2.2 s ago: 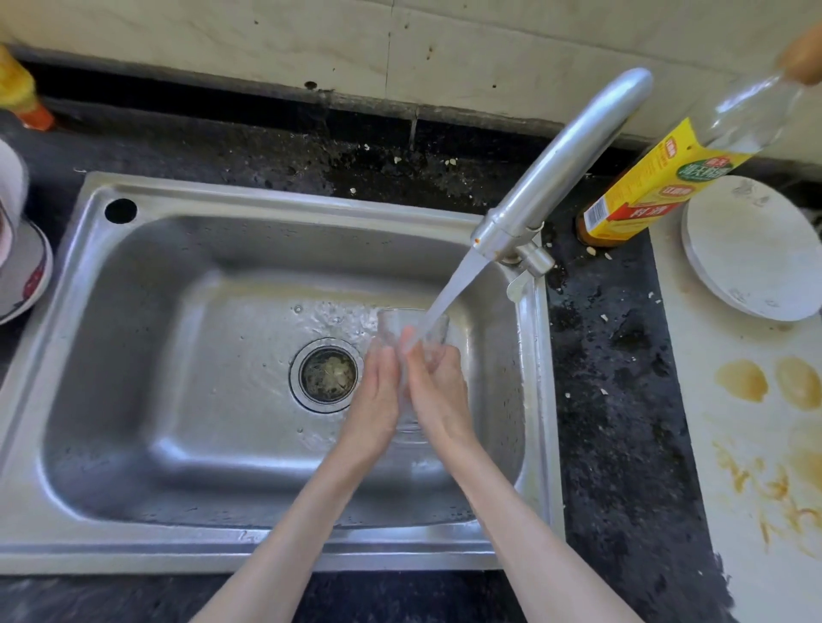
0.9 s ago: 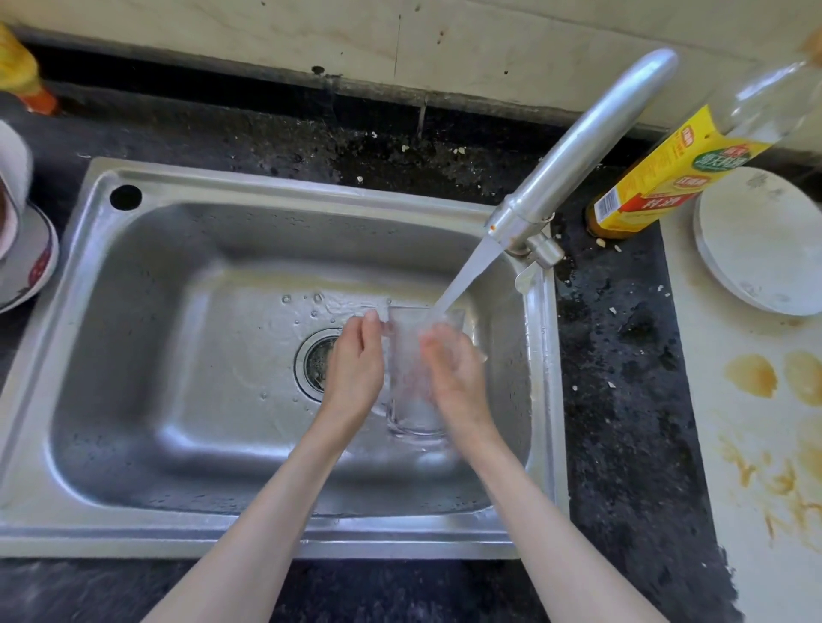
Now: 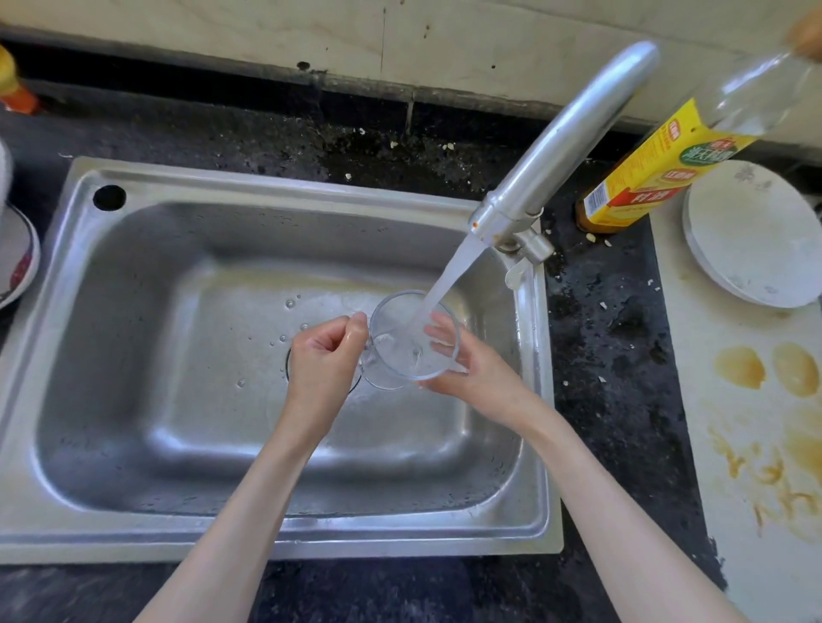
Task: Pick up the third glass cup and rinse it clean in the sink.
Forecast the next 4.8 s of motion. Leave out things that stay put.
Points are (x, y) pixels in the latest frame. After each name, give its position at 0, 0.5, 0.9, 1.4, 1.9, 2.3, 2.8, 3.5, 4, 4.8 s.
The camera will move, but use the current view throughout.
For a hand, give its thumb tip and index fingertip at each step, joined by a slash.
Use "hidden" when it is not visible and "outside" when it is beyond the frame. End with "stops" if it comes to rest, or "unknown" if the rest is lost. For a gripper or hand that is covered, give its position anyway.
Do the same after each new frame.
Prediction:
clear glass mug with handle: (407, 342) (410, 342) (416, 335) (420, 323) (407, 325) (409, 322) (427, 349) (415, 356) (403, 357) (394, 355)
metal faucet lever: (525, 265) (525, 265) (530, 264) (559, 241) stops
left hand: (362, 312)/(346, 361) (367, 315)/(345, 359) (366, 313)/(348, 350) (373, 293)/(362, 339) (362, 294)/(346, 343) (368, 299)/(349, 349) (398, 295)/(422, 321) (406, 366)/(455, 340) (385, 339)/(449, 332) (419, 336)/(467, 335)
right hand: (416, 377)/(424, 313) (498, 286)/(489, 278) (509, 285)/(500, 277) (575, 238)/(558, 228) (527, 276)/(511, 272) (437, 313)/(398, 323) (459, 331)/(432, 335) (456, 311)/(442, 293) (447, 325)/(437, 288) (473, 284)/(411, 308)

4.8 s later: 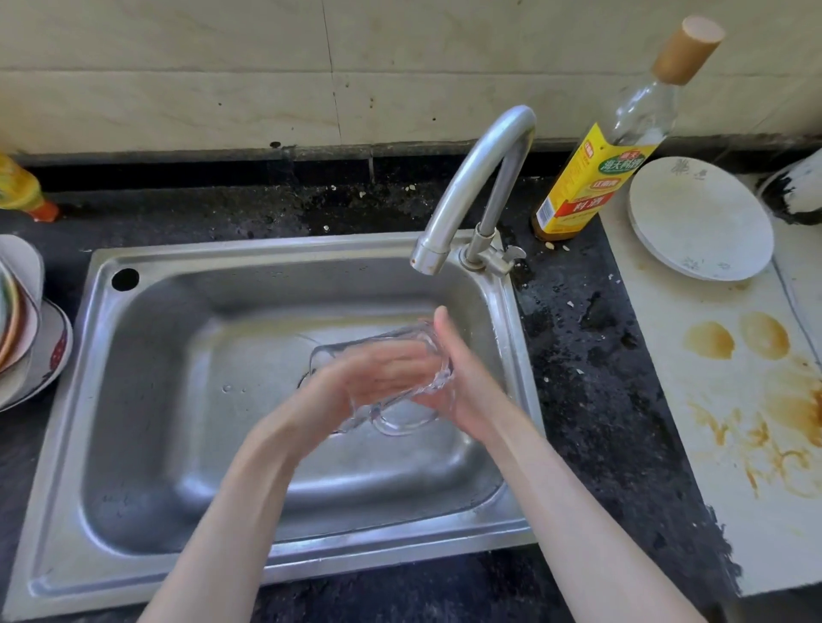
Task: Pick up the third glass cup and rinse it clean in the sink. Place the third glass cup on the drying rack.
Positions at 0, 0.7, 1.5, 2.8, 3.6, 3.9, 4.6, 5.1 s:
clear glass mug with handle: (381, 376) (378, 353) (381, 372) hidden hidden hidden hidden hidden
left hand: (401, 357)/(441, 349) (395, 391)/(438, 329) (323, 357)/(337, 366) unknown
right hand: (439, 305)/(393, 334) (426, 297)/(400, 298) (384, 393)/(403, 328) unknown

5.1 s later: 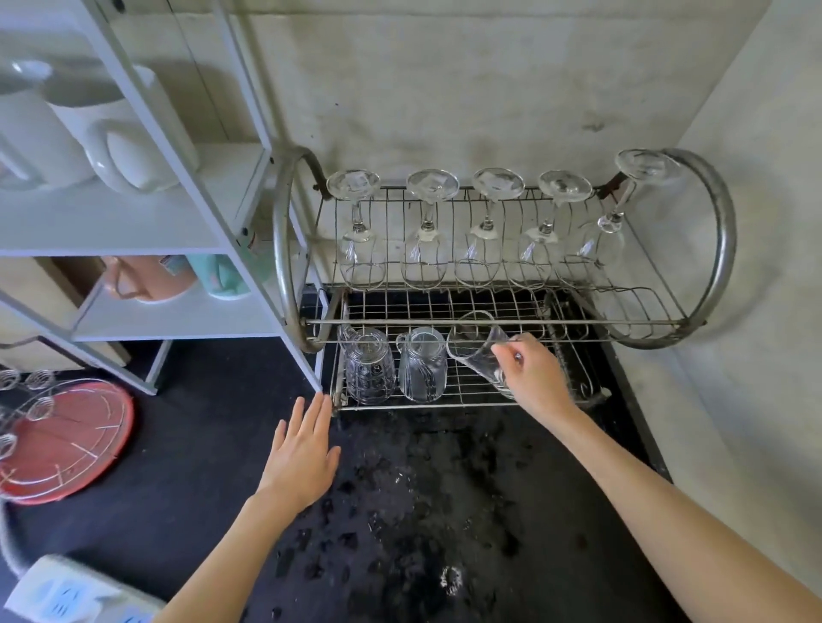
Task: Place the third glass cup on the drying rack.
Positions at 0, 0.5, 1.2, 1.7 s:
clear glass mug with handle: (484, 349) (528, 336) (486, 332) (489, 341)
right hand: (494, 344)/(497, 368) (496, 366)/(489, 359) (484, 382)/(479, 373) (467, 409)/(464, 394)

